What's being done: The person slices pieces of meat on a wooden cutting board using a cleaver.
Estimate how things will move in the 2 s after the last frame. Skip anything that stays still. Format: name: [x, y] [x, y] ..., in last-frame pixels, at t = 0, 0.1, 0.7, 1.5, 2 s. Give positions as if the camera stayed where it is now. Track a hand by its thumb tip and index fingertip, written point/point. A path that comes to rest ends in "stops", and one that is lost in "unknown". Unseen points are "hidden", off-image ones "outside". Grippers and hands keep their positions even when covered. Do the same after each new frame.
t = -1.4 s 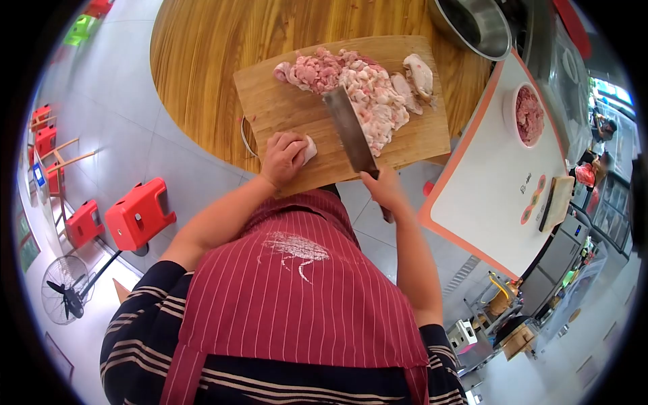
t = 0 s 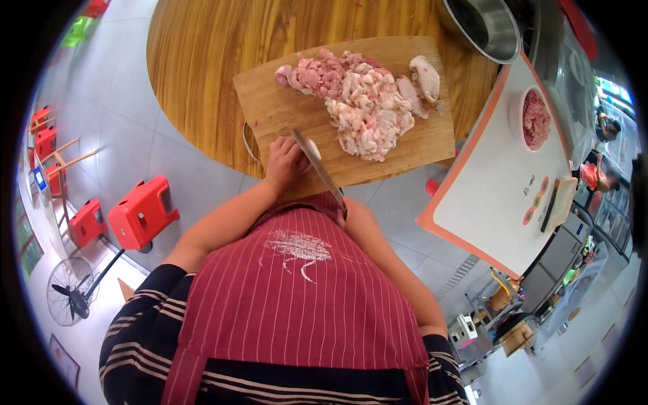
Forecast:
steel cleaver: [318, 166] [317, 165] [297, 137] [318, 163] [307, 154]
right hand: [337, 209]/[341, 205] [336, 207]/[340, 203] [322, 178]/[325, 175] [335, 206]/[343, 196] [328, 193]/[334, 193]

